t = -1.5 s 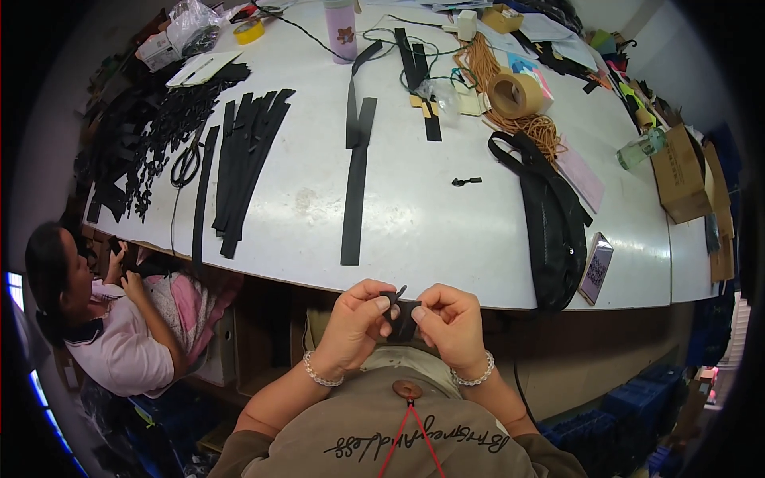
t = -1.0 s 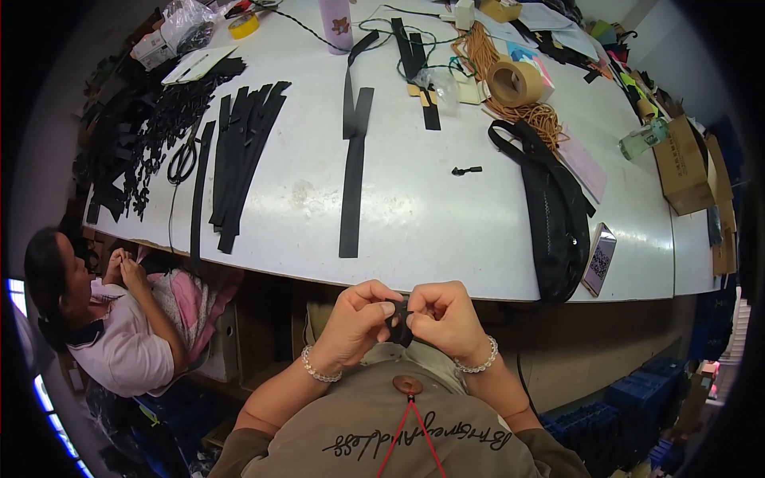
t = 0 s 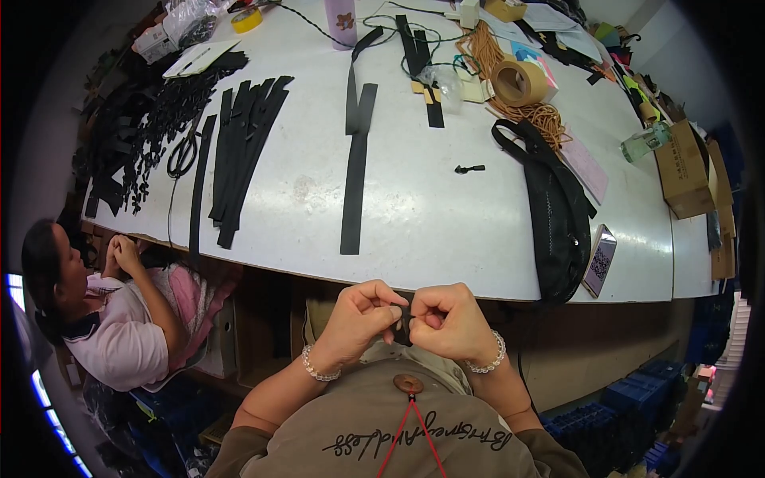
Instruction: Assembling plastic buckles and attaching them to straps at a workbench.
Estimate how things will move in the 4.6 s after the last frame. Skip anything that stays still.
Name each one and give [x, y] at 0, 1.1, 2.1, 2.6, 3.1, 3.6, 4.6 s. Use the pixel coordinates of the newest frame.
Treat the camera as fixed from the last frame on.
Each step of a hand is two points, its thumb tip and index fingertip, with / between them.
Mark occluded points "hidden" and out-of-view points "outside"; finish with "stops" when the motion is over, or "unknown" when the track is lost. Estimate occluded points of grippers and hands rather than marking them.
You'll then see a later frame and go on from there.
black zipper strip: [404, 331] [408, 330] [396, 313] [398, 324] [399, 319] [386, 311] [387, 314]
black zipper slider with pull tab: [404, 313] [408, 321] [405, 328] [405, 345] [409, 346] hidden hidden
left hand: [397, 312]/[401, 307] [399, 325]/[403, 318] [395, 336]/[395, 327] [397, 348]/[396, 342] [398, 352]/[395, 347] [400, 351]/[401, 338] [392, 343]/[397, 337]
right hand: [418, 325]/[430, 328] [415, 323]/[426, 329] [420, 333]/[418, 329] [416, 347]/[421, 349] [412, 350]/[415, 351] [416, 350]/[422, 350] [409, 339]/[411, 343]

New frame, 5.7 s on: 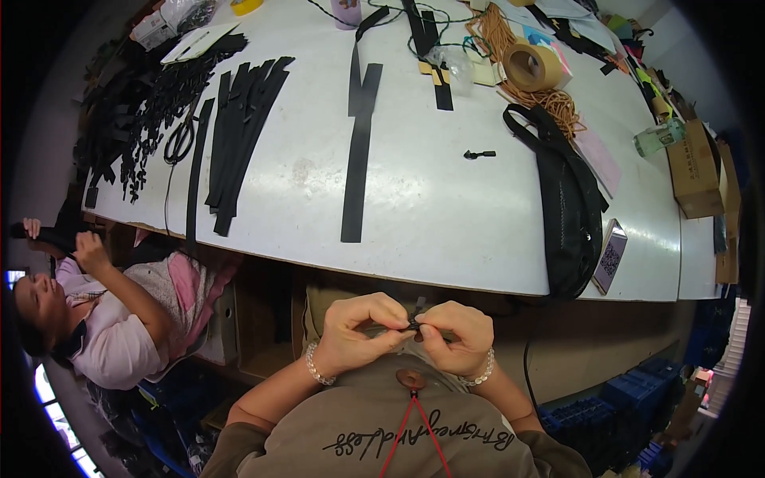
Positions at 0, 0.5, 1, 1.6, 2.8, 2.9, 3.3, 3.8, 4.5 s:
black zipper strip: [411, 325] [414, 313] [417, 311] [415, 323] [394, 301] [404, 301] [401, 297] [411, 305] [411, 330]
black zipper slider with pull tab: [414, 320] [416, 307] [418, 307] [416, 304] [395, 278] [411, 286] [405, 278] [418, 283] hidden
left hand: [403, 333]/[400, 327] [404, 318]/[402, 310] [410, 316]/[407, 309] [411, 319]/[406, 314] [397, 304]/[394, 286] [401, 302]/[399, 284] [399, 299]/[397, 280] [406, 308]/[409, 295] [413, 337]/[408, 327]
right hand: [422, 326]/[422, 321] [422, 319]/[428, 308] stops

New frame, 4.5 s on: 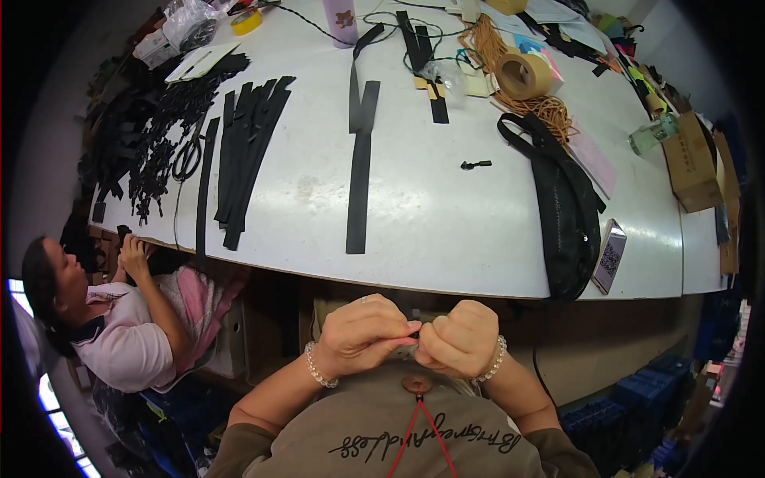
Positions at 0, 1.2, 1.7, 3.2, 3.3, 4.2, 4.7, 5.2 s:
black zipper strip: [415, 333] [421, 325] [407, 317] [415, 316] [414, 318] [409, 327] [417, 332] [422, 330]
left hand: [416, 341]/[412, 330] [419, 335]/[416, 318] [412, 327]/[415, 312] [408, 321]/[412, 305] [408, 323]/[413, 306] [415, 351]/[422, 335] [418, 341]/[425, 327] [420, 336]/[420, 319]
right hand: [424, 336]/[428, 337] [426, 322]/[427, 315] [425, 329]/[429, 326] [427, 322]/[432, 324] [427, 324]/[435, 326] [427, 346]/[432, 346] [426, 335]/[429, 337] [420, 333]/[424, 326]

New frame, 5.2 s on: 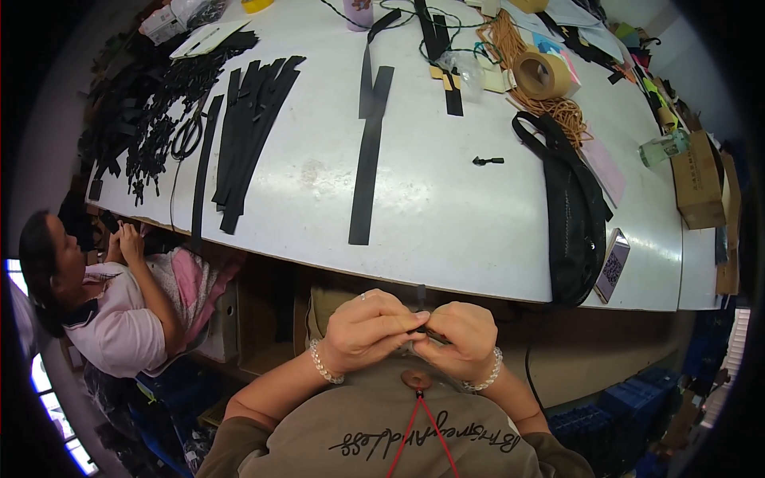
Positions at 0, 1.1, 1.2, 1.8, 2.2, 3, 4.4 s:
black zipper strip: [424, 330] [421, 326] [422, 326] [418, 317] [421, 314] [422, 313] [430, 310]
left hand: [421, 335]/[424, 319] [422, 334]/[428, 316] [423, 333]/[428, 317] [412, 323]/[423, 305] [418, 321]/[424, 303] [412, 317]/[426, 302] [430, 323]/[438, 299]
right hand: [422, 332]/[427, 325] [434, 330]/[438, 330] [433, 331]/[438, 330] [429, 319]/[429, 321] [436, 317]/[444, 322] [430, 316]/[432, 315] [449, 310]/[449, 309]

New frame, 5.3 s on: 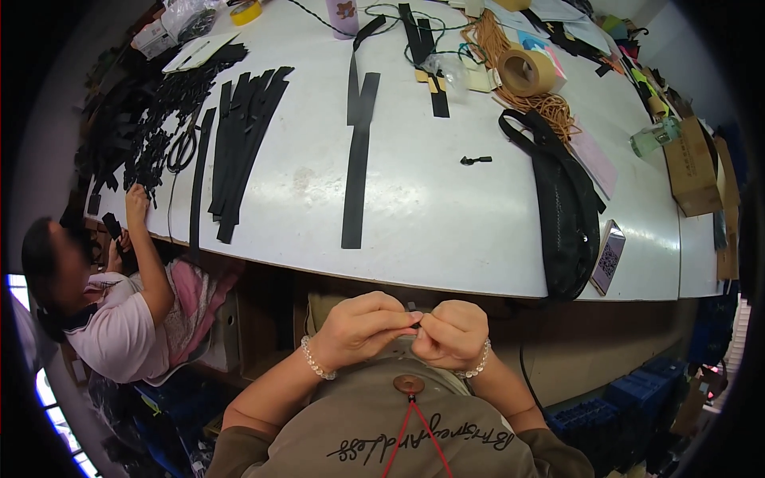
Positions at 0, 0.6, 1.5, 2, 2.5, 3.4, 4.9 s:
black zipper strip: [415, 324] [407, 318] [407, 318] [407, 319] [413, 310] [413, 285] [408, 301]
black zipper slider with pull tab: hidden [414, 303] [411, 298] [411, 299] [418, 306] [422, 281] [415, 296]
left hand: [414, 330]/[416, 319] [404, 322]/[404, 311] [403, 320]/[402, 310] [403, 317]/[405, 311] [406, 316]/[412, 296] [415, 291]/[414, 282] [408, 305]/[404, 300]
right hand: [422, 324]/[426, 324] [430, 318]/[426, 315] [423, 318]/[421, 315] [422, 321]/[423, 317] [427, 312]/[427, 310] [429, 285]/[426, 276] [427, 300]/[421, 290]

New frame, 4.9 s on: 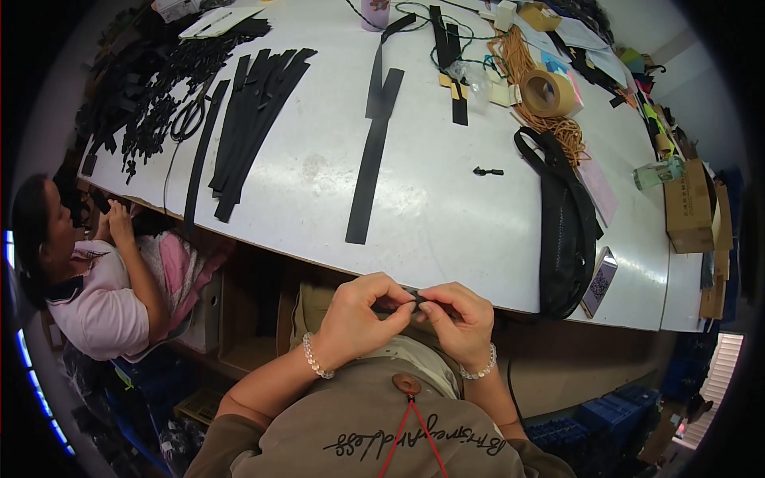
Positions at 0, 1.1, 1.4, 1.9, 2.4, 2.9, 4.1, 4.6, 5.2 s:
black zipper strip: [409, 304] [411, 310] [411, 312] [413, 315] [412, 325] [410, 330] [407, 321] [410, 325] [403, 291]
left hand: [409, 307]/[406, 302] [408, 318]/[402, 310] [408, 319]/[402, 312] [401, 320]/[402, 313] [409, 334]/[410, 320] [410, 343]/[409, 333] [403, 330]/[405, 318] [404, 337]/[405, 331] [409, 308]/[406, 304]
right hand: [428, 304]/[424, 294] [420, 314]/[424, 302] [420, 316]/[425, 303] [425, 321]/[429, 310] [422, 329]/[425, 325] [418, 341]/[422, 338] [418, 331]/[421, 327] [428, 318]/[432, 320] [426, 310]/[430, 303]

